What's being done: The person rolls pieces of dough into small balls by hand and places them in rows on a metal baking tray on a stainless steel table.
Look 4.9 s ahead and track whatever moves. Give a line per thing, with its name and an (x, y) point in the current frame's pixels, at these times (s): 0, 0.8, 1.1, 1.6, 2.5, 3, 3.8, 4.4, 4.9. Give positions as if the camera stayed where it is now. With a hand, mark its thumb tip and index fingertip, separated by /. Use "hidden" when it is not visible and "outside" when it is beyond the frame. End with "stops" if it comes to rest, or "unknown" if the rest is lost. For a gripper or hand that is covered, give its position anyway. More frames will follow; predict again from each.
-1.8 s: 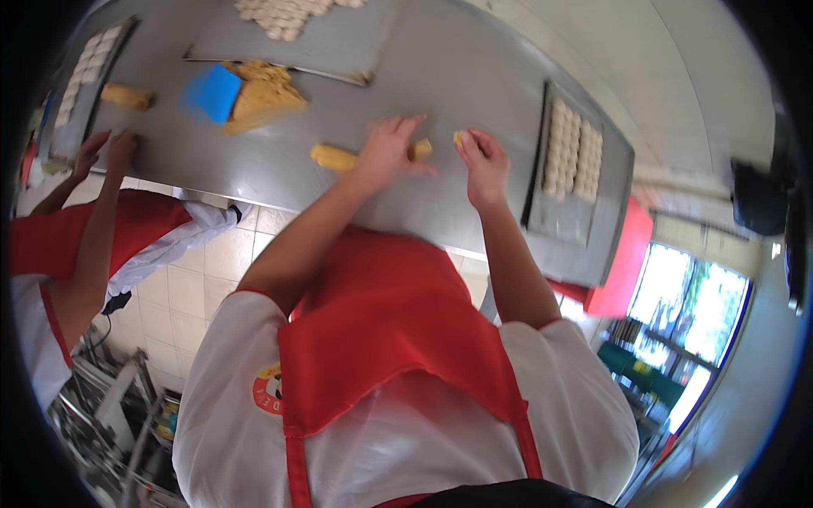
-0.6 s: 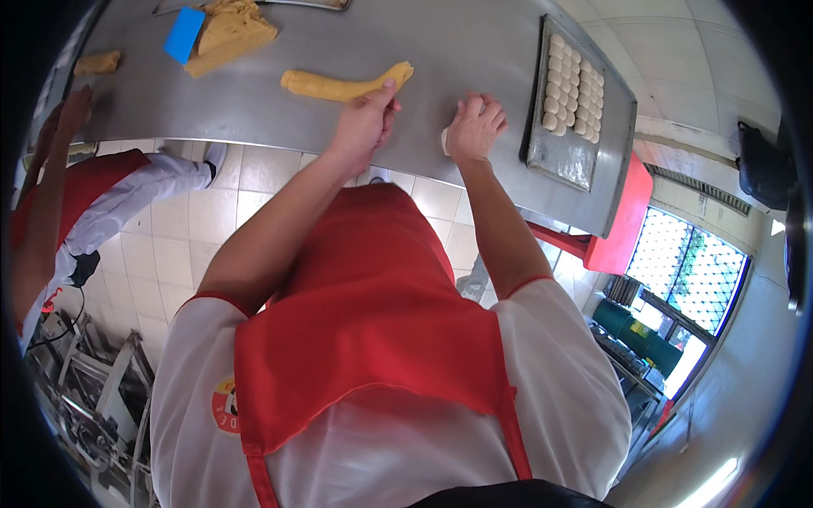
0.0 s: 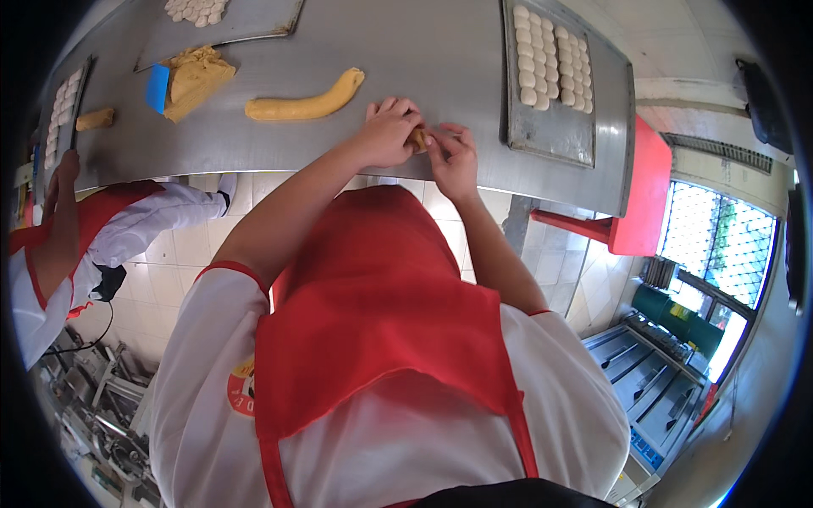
small yellow filling piece: (418, 137) (433, 137) (439, 135) hidden hidden hidden hidden hidden hidden
white dough ball: (414, 145) (433, 132) (440, 132) (410, 121) (402, 135) (417, 135) (550, 114) stops
left hand: (412, 150)/(420, 128) (429, 137)/(422, 125) (436, 125)/(437, 118) (398, 122)/(407, 104) (369, 115)/(371, 104) (411, 147)/(414, 125) (529, 125)/(539, 117) (466, 113)/(478, 90) (349, 114)/(344, 92)
right hand: (425, 143)/(430, 134) (437, 142)/(432, 123) (439, 146)/(438, 123) (415, 125)/(415, 107) (384, 102)/(389, 78) (422, 145)/(425, 121) (541, 114)/(541, 114) (529, 116)/(543, 93) (353, 102)/(357, 90)

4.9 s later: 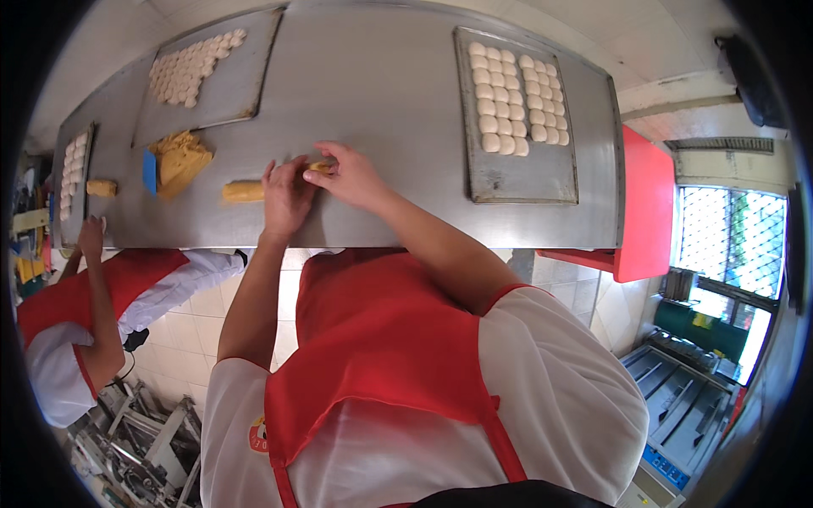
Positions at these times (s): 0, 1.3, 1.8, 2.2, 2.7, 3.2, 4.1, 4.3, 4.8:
small yellow filling piece: (321, 168) (245, 183) (266, 208) (362, 172) (370, 189) (392, 168) hidden hidden hidden
white dough ball: hidden (286, 88) (354, 190) (354, 190) (371, 186) (386, 169) (383, 176) (392, 178) (396, 178)
left hand: (316, 180)/(308, 159) (240, 169)/(252, 159) (261, 175)/(281, 177) (344, 165)/(351, 151) (377, 197)/(371, 170) (385, 177)/(382, 166) (379, 181)/(387, 164) (382, 205)/(387, 163) (342, 161)/(341, 143)
right hand: (312, 171)/(318, 157) (315, 96)/(323, 90) (382, 148)/(384, 135) (362, 183)/(367, 170) (378, 186)/(374, 182) (389, 177)/(382, 168) (392, 182)/(394, 166) (393, 187)/(395, 166) (369, 153)/(366, 136)

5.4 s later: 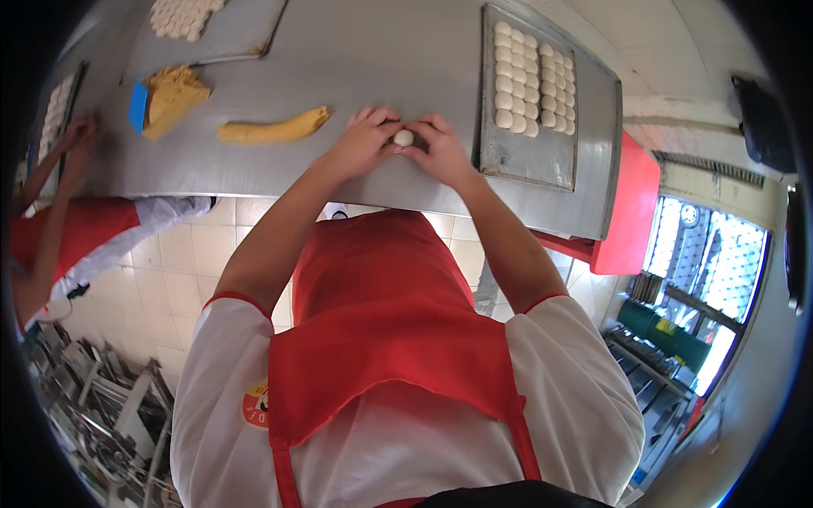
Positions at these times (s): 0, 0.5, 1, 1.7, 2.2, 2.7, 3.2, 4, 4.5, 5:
white dough ball: (404, 137) (543, 137) stops
small yellow filling piece: hidden hidden hidden (320, 116) (328, 89) (225, 102) (289, 113) (386, 140) (405, 135) (432, 135)
white dough ball: hidden hidden hidden hidden hidden outside (396, 130) (387, 139) (406, 131) (428, 132)
left hand: (397, 146)/(400, 125) (530, 156)/(522, 128) (539, 149)/(532, 124) (315, 129)/(306, 98) (315, 122)/(302, 97) (230, 96)/(232, 88) (303, 95)/(316, 110) (379, 157)/(386, 124) (403, 137)/(401, 127) (421, 130)/(425, 127)
right hand: (407, 146)/(409, 128) (545, 136)/(545, 134) (545, 132)/(552, 126) (316, 124)/(317, 110) (322, 85)/(325, 87) outside (411, 106)/(423, 98) (392, 142)/(401, 125) (411, 139)/(408, 125) (428, 144)/(431, 123)

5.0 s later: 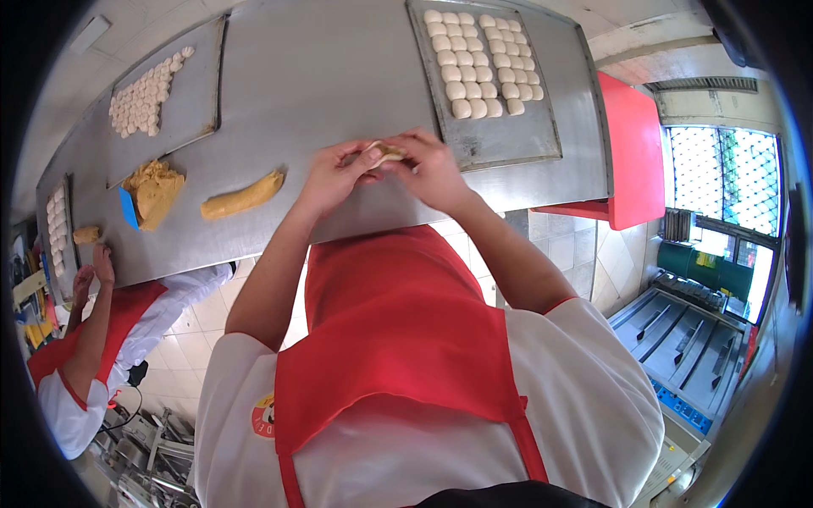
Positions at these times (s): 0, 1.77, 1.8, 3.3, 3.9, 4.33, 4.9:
white dough ball: (386, 152) (385, 163) (393, 158) (524, 105) stops
small yellow filling piece: hidden hidden hidden hidden (275, 135) (196, 203) (253, 169)
white dough ball: hidden hidden hidden hidden hidden (209, 41) (374, 165)
left hand: (378, 154)/(384, 147) (387, 172)/(383, 154) (395, 170)/(390, 152) (279, 191)/(263, 169) (271, 173)/(251, 151) (192, 198)/(199, 187) (261, 151)/(276, 159)
right hand: (388, 165)/(385, 144) (393, 173)/(395, 150) (399, 170)/(404, 147) (387, 148)/(378, 132) (266, 143)/(271, 137) (212, 42)/(210, 33) (372, 146)/(392, 139)

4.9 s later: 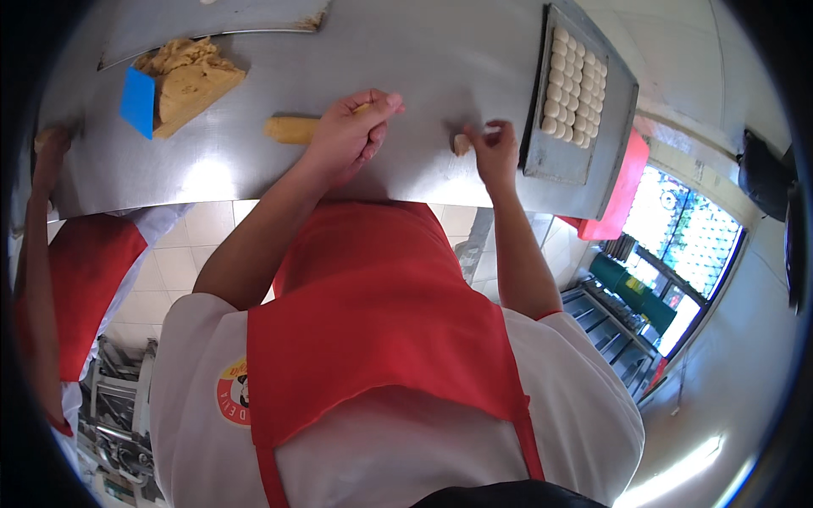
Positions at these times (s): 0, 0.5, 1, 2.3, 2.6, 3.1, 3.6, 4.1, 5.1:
small yellow filling piece: (365, 110) (480, 152) (440, 163) hidden hidden hidden hidden hidden hidden
white dough ball: (461, 144) (450, 149) (437, 154) (468, 165) (451, 143) (453, 144) (453, 147) (516, 162) (578, 153)
left hand: (392, 96)/(400, 112) (473, 137)/(481, 134) (438, 175)/(454, 143) (469, 181)/(481, 159) (432, 164)/(457, 130) (434, 137)/(434, 105) (442, 131)/(436, 108) (509, 171)/(507, 149) (573, 170)/(590, 139)
right hand: (470, 127)/(487, 127) (472, 151)/(479, 140) (444, 169)/(450, 151) (479, 177)/(477, 158) (449, 147)/(456, 125) (473, 138)/(470, 118) (458, 141)/(456, 122) (523, 171)/(527, 156) (585, 150)/(601, 135)

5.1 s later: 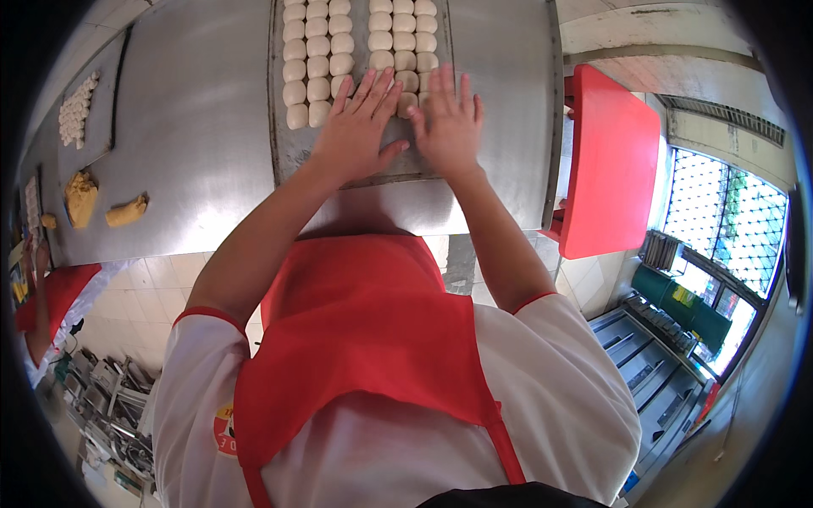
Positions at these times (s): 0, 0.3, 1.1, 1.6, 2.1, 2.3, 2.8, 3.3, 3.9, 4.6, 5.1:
white dough ball: (385, 116) (428, 106) (433, 103) (433, 103) (433, 103) (433, 103) (433, 103) (433, 103) (433, 103) (433, 103) hidden
left hand: (400, 145)/(398, 86) (377, 134)/(374, 80) (267, 193)/(242, 168) (269, 139)/(246, 113) (251, 130)/(230, 109) (256, 134)/(236, 112) (255, 132)/(233, 111) (253, 61)/(245, 43) (302, 32)/(295, 3) (331, 152)/(321, 102) (410, 130)/(399, 71)
right hand: (413, 107)/(434, 73) (438, 111)/(433, 98) (427, 11)/outside (338, 87)/(370, 39) (277, 121)/(304, 54) (281, 138)/(304, 78) (268, 31)/outside outside (303, 29)/outside (298, 133)/(324, 79) (394, 102)/(412, 67)

